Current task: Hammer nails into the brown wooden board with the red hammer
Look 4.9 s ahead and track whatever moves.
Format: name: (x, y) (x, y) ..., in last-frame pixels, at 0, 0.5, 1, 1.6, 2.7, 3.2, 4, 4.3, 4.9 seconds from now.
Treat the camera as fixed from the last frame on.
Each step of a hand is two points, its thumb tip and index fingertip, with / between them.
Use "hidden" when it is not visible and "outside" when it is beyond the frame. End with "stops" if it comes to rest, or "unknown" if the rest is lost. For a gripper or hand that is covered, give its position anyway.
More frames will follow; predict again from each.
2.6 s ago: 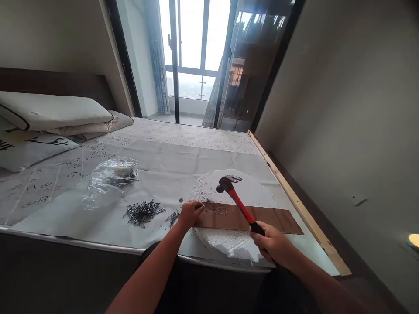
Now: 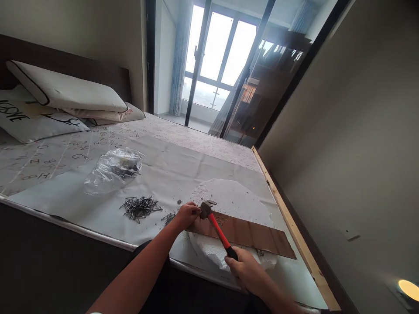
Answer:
red and black claw hammer: (220, 233) (222, 232) (241, 241) (240, 242) (239, 240) (228, 231) (224, 232) (225, 227) (233, 240)
small metal nail: hidden hidden hidden (203, 210) (206, 214) (205, 215) (205, 218) hidden hidden
right hand: (225, 258)/(232, 264) (225, 257)/(231, 264) (245, 273)/(250, 284) (244, 273)/(246, 282) (242, 269)/(243, 275) (232, 255)/(242, 265) (230, 257)/(237, 265) (231, 254)/(236, 262) (236, 270)/(237, 278)

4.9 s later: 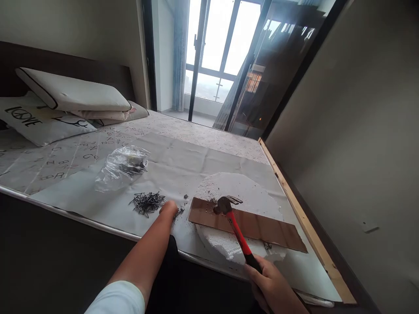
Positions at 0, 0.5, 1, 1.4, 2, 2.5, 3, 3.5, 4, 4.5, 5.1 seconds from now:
red and black claw hammer: (238, 233) (245, 236) (250, 238) (250, 238) (241, 225) (238, 221) (233, 226) (233, 226) (232, 228) (244, 232) (254, 239)
small metal nail: hidden (178, 195) (215, 206) (215, 207) (214, 207) (213, 208) hidden hidden hidden hidden hidden
right hand: (241, 262)/(243, 269) (250, 266)/(253, 277) (255, 267)/(255, 278) (256, 268)/(257, 280) (243, 250)/(251, 258) (242, 246)/(250, 255) (239, 249)/(246, 257) (239, 252)/(242, 259) (238, 254)/(244, 261) (248, 258)/(251, 267) (259, 267)/(262, 278)

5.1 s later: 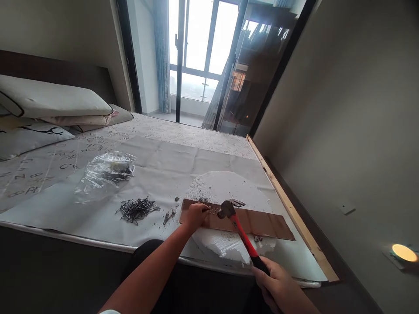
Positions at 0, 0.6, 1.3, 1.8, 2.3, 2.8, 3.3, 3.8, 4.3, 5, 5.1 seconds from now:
red and black claw hammer: (243, 235) (239, 227) (234, 220) (226, 226) (236, 230) (247, 232) (245, 234) (242, 231) (237, 226) (232, 229) (237, 225)
left hand: (209, 211)/(212, 211) (209, 212)/(211, 212) (207, 215)/(211, 217) (178, 196)/(183, 192) unknown
right hand: (248, 263)/(253, 273) (243, 254)/(249, 264) (237, 248)/(241, 256) (232, 248)/(237, 256) (240, 255)/(244, 265) (252, 261)/(254, 271) (250, 263)/(259, 277) (247, 257)/(249, 267) (242, 247)/(247, 256) (237, 250)/(243, 260) (239, 249)/(244, 259)

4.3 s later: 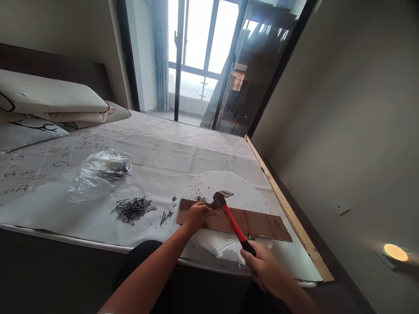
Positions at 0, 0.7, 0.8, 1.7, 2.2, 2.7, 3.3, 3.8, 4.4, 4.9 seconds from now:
red and black claw hammer: (235, 226) (229, 229) (235, 225) (241, 235) (247, 232) (246, 233) (245, 232) (240, 226) (242, 221) (240, 229)
right hand: (239, 247)/(244, 256) (234, 250)/(240, 260) (237, 249)/(241, 259) (245, 261)/(249, 273) (252, 257)/(252, 266) (250, 259)/(254, 270) (249, 258)/(254, 270) (243, 247)/(249, 257) (243, 248)/(248, 257) (241, 253)/(245, 265)

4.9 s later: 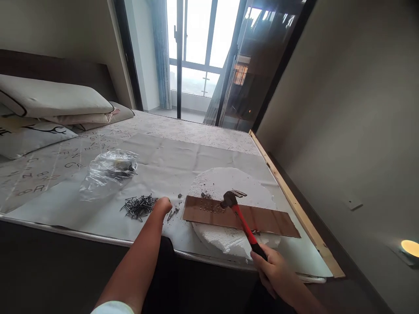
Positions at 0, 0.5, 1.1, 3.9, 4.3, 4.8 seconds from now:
red and black claw hammer: (245, 226) (251, 230) (255, 230) (254, 230) (259, 230) (259, 230)
right hand: (247, 249)/(252, 261) (256, 256)/(260, 268) (261, 256)/(267, 271) (259, 256)/(263, 268) (262, 254)/(268, 267) (264, 255)/(267, 267)

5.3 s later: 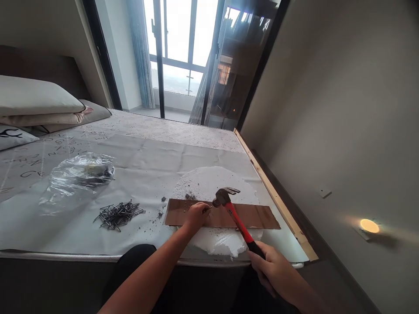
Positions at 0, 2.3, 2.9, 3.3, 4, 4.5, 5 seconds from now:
red and black claw hammer: (240, 224) (233, 221) (235, 198) (238, 195) (243, 202) stops
left hand: (210, 210)/(212, 211) (190, 198)/(194, 195) (176, 194)/(180, 191) (177, 195)/(181, 192) (179, 202)/(182, 202) (181, 209)/(182, 212) (180, 212)/(182, 215)
right hand: (245, 249)/(249, 261) (234, 248)/(238, 257) (242, 211)/(243, 213) (243, 201)/(244, 200) (207, 228)/(207, 229) (188, 270)/(181, 272) (191, 261)/(187, 263)

